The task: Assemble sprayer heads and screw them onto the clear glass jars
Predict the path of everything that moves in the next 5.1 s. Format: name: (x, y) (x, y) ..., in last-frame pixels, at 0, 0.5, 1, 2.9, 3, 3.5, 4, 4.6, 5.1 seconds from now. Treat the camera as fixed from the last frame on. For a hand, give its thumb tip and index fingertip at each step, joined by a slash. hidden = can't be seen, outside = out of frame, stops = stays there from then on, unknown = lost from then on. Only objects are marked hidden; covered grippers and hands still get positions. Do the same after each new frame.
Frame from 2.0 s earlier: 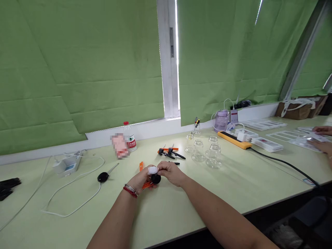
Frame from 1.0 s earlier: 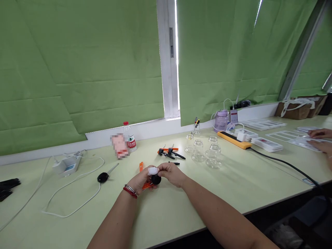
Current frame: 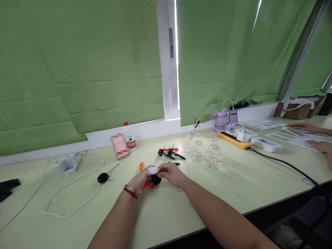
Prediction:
black sprayer head with orange trigger: (155, 180) (155, 179) (155, 179) hidden (140, 162) (145, 165) (151, 167) (158, 165) (158, 163)
right hand: (158, 176)/(157, 173) (158, 174)/(156, 173) (158, 174)/(156, 173) (139, 210)/(140, 212) (142, 202)/(142, 207) (161, 181)/(157, 183) (164, 183)/(163, 184) (166, 161)/(166, 161) (162, 160)/(160, 159)

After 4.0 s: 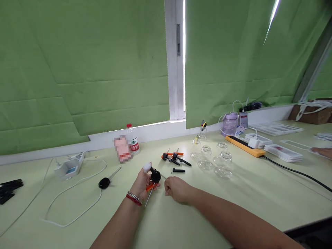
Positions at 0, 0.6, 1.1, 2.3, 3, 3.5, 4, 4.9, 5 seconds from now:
black sprayer head with orange trigger: (156, 177) (163, 174) stops
left hand: (152, 162)/(155, 170) (163, 161)/(166, 168) (164, 163)/(168, 168) stops
right hand: (169, 194)/(168, 195) (171, 170)/(172, 170) (167, 168)/(165, 167) (166, 174)/(165, 169) stops

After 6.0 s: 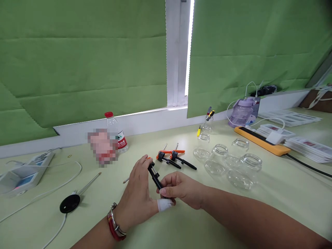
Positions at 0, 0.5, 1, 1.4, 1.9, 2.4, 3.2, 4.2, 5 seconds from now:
black sprayer head with orange trigger: (153, 169) (148, 156) (151, 160) stops
black sprayer cap with metal tube: (70, 203) (70, 203) (70, 203) (72, 205) (74, 207) (75, 209) (121, 208) (122, 191) (130, 182)
orange trigger lever: (132, 181) (132, 181) (132, 181) (132, 181) (132, 181) (132, 181) (147, 190) (152, 179) (156, 173)
left hand: (166, 199)/(153, 160) (129, 163)/(131, 157) (133, 167)/(133, 165) (108, 167)/(105, 166) (94, 187)/(95, 184) (90, 190)/(93, 188) (139, 187)/(138, 192) (125, 196)/(125, 192) (131, 186)/(130, 183)
right hand: (160, 192)/(161, 195) (165, 168)/(164, 170) (168, 166)/(169, 169) (168, 166)/(169, 168) (169, 166)/(169, 169) (169, 167)/(169, 171) (155, 189)/(148, 176) (154, 193)/(155, 188) (158, 186)/(156, 176)

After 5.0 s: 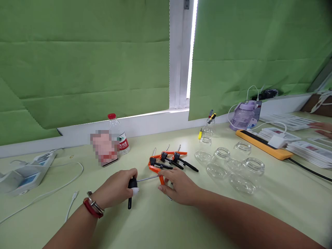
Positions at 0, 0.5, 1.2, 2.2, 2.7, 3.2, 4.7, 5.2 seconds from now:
black sprayer cap with metal tube: (133, 184) (135, 172) (142, 176) (145, 179) (147, 184) (149, 187) (158, 200) (143, 178)
orange trigger lever: (159, 175) (163, 167) (158, 172) (166, 177) (166, 183) (166, 186) (165, 201) (152, 172)
left hand: (133, 188)/(133, 185) (140, 175)/(139, 173) (144, 182)/(147, 171) (157, 184)/(153, 171) (161, 192)/(156, 178) (163, 195)/(158, 182) (157, 189)/(167, 192) (139, 167)/(149, 168)
right hand: (161, 188)/(158, 178) (166, 172)/(162, 166) (168, 172)/(162, 175) (168, 187)/(165, 191) (165, 199)/(168, 204) (167, 204)/(169, 208) (165, 221)/(175, 218) (169, 195)/(171, 192)

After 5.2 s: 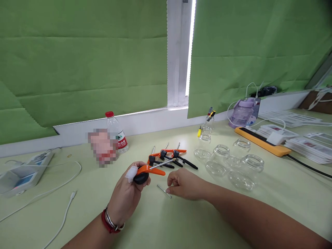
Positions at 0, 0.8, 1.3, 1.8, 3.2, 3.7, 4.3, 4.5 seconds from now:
black sprayer cap with metal tube: (141, 176) (148, 179) (150, 181) (161, 195) (167, 206) (165, 205) (164, 195) (165, 198)
orange trigger lever: (151, 170) (157, 171) (158, 173) (169, 188) (166, 199) (163, 196) (160, 193) (159, 193)
small metal rod: (164, 191) (162, 216) (161, 209) (173, 182) hidden hidden hidden hidden
left hand: (137, 164)/(147, 166) (144, 166)/(155, 166) (146, 168)/(157, 168) (158, 182)/(169, 179) (166, 192)/(177, 194) (163, 188)/(174, 191) (162, 188)/(170, 177) (168, 195)/(174, 179)
right hand: (168, 193)/(170, 189) (174, 214)/(172, 212) (168, 207)/(166, 213) (171, 170)/(169, 168) (165, 190)/(166, 194) (162, 197)/(160, 199) (167, 198)/(154, 193) (167, 197)/(156, 195)

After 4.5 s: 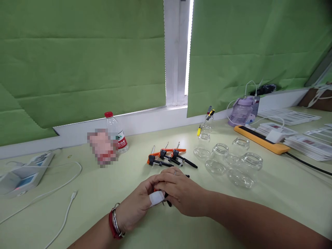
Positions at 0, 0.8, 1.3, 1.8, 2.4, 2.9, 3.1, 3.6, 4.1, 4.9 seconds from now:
black sprayer cap with metal tube: (165, 196) (150, 176) (149, 174) (148, 173) (148, 173) (148, 173) (148, 176) stops
orange trigger lever: (158, 192) (157, 166) (154, 163) (153, 162) (153, 162) (154, 162) (153, 162) stops
small metal rod: hidden (157, 189) (154, 185) (154, 184) (155, 183) (155, 183) (159, 185) (159, 186) (159, 187) (154, 186)
black plastic nozzle tube: (187, 176) (187, 176) (178, 176) (174, 179) (167, 181) (166, 180) (166, 181) (166, 182) (166, 183) (162, 188)
left hand: (167, 194)/(173, 178) (156, 175)/(160, 172) (152, 171)/(155, 171) (152, 170)/(154, 171) (152, 170)/(154, 168) (152, 172)/(154, 168) (158, 181)/(155, 169) (159, 182)/(155, 171) (159, 183)/(155, 170) (162, 193)/(148, 168)
right hand: (167, 196)/(155, 194) (178, 164)/(174, 166) (181, 179)/(182, 180) (177, 183)/(175, 183) (171, 182)/(168, 186) (167, 178)/(166, 183) (166, 180)/(165, 183) (164, 186)/(167, 188) (166, 186)/(167, 188) (161, 188)/(164, 194)

